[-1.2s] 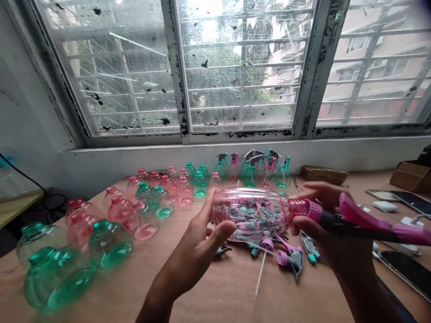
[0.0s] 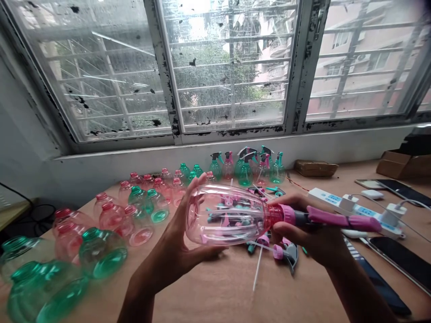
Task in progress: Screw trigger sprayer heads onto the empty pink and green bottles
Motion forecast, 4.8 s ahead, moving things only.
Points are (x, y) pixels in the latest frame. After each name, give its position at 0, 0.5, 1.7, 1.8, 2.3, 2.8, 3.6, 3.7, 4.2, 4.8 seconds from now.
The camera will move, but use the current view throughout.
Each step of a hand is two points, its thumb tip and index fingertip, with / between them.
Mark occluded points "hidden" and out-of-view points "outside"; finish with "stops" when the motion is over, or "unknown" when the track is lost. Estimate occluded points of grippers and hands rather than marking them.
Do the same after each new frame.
clear pink plastic bottle: (228, 215) (227, 210) (268, 180) (265, 182) (260, 191) (238, 210) (228, 203) stops
pink and grey trigger sprayer head: (325, 219) (318, 220) (351, 191) (350, 192) (357, 215) (337, 211) (301, 204) (302, 203) (310, 205) (312, 207)
left hand: (223, 243)/(202, 182) (227, 238)/(194, 176) unknown
right hand: (266, 227)/(269, 211) (262, 224)/(267, 209) (304, 185)/(304, 188) (306, 185)/(304, 188) (294, 208)/(308, 197) (280, 219)/(279, 201) (259, 215)/(263, 204) (260, 213)/(266, 205) (265, 211)/(268, 204) (265, 214)/(269, 202)

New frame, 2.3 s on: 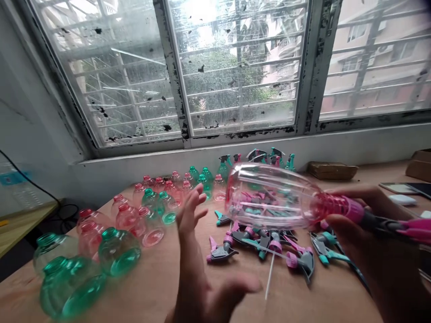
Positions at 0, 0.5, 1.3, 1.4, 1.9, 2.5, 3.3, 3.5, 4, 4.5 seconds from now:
clear pink plastic bottle: (272, 196) (248, 215) (238, 207) (237, 206) (240, 205) (240, 206) (242, 211) stops
pink and grey trigger sprayer head: (384, 224) (359, 218) (317, 210) (318, 209) (327, 212) (329, 213) (337, 212) (332, 215) (324, 209) (325, 206)
left hand: (248, 293)/(204, 203) (240, 243)/(211, 185) (239, 234)/(209, 178) (234, 226)/(203, 178) (235, 232)/(208, 181) (239, 234)/(208, 182) (238, 235)/(201, 186) (242, 242)/(208, 182) (241, 240)/(205, 182) (237, 233)/(203, 186)
right hand: (309, 214)/(325, 202) (294, 225)/(293, 206) (272, 220)/(275, 209) (272, 218)/(278, 210) (277, 216)/(280, 209) (278, 219)/(282, 207) (287, 220)/(286, 210) (282, 221)/(283, 208) (281, 216)/(280, 207) (285, 213)/(284, 206)

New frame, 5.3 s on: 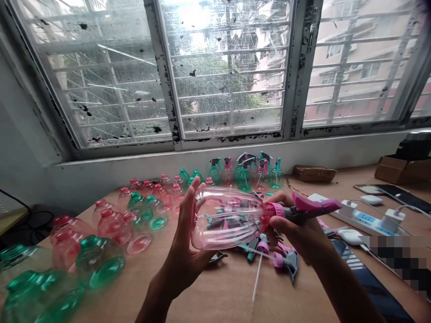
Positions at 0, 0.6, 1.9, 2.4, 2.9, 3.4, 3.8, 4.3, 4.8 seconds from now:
left hand: (228, 244)/(189, 190) (228, 246)/(189, 192) (226, 245)/(191, 190) (228, 240)/(188, 187) (231, 251)/(196, 190) (232, 256)/(192, 186) (234, 249)/(188, 186) (229, 237)/(194, 184) (227, 236)/(194, 186)

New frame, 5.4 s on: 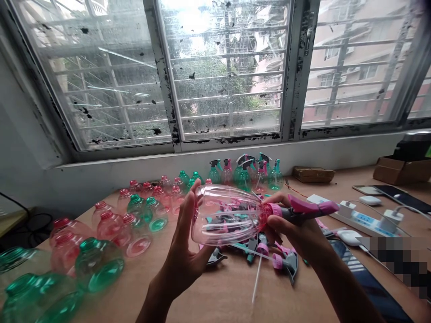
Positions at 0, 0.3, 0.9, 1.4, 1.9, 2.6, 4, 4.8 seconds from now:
pink and grey trigger sprayer head: (301, 211) (299, 213) (302, 214) (305, 217) (306, 215) (312, 218) (315, 240) (310, 224)
left hand: (222, 238)/(190, 195) (229, 248)/(189, 189) (225, 239)/(186, 192) (227, 242)/(184, 195) (233, 252)/(187, 192) (224, 245)/(189, 190) (225, 252)/(206, 195) (229, 249)/(191, 190)
right hand: (264, 216)/(264, 211) (260, 218)/(264, 209) (264, 222)/(265, 214) (264, 229)/(264, 217) (266, 227)/(265, 215) (267, 228)/(267, 216) (260, 232)/(268, 215) (263, 232)/(267, 215)

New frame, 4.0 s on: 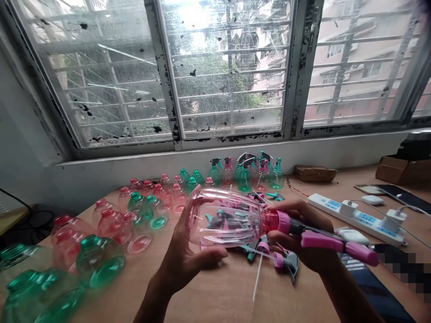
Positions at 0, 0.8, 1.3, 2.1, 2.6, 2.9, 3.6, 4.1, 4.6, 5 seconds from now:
clear pink plastic bottle: (228, 218) (226, 216) (224, 222) (228, 222) (226, 221) (226, 225) (227, 226) (228, 223) (227, 227) (228, 223)
pink and grey trigger sprayer head: (318, 239) (313, 223) (312, 228) (313, 222) (310, 223) (313, 222) (327, 243) (321, 224) (315, 220) (313, 217)
left hand: (226, 250)/(207, 193) (230, 248)/(192, 187) (230, 258)/(189, 189) (228, 250)/(187, 189) (230, 250)/(196, 191) (230, 252)/(185, 194) (230, 252)/(200, 191) (232, 249)/(192, 186) (228, 241)/(187, 191) (230, 248)/(187, 192)
right hand: (262, 231)/(270, 214) (265, 231)/(268, 214) (261, 235)/(266, 216) (265, 233)/(269, 214) (264, 233)/(267, 215) (267, 233)/(268, 216) (266, 240)/(273, 215) (269, 228)/(270, 213) stops

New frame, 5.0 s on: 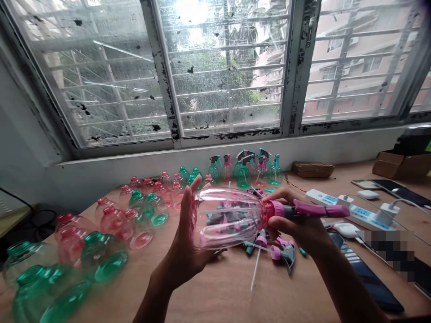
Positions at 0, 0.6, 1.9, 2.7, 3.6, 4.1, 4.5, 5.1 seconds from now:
clear pink plastic bottle: (227, 218) (225, 216) (226, 211) (227, 216) (225, 218) (225, 223) (223, 227) (226, 225)
left hand: (229, 242)/(187, 188) (232, 247)/(186, 189) (230, 240)/(188, 187) (229, 240)/(188, 188) (227, 235)/(188, 187) (229, 245)/(189, 191) (229, 240)/(189, 188) (232, 247)/(196, 188)

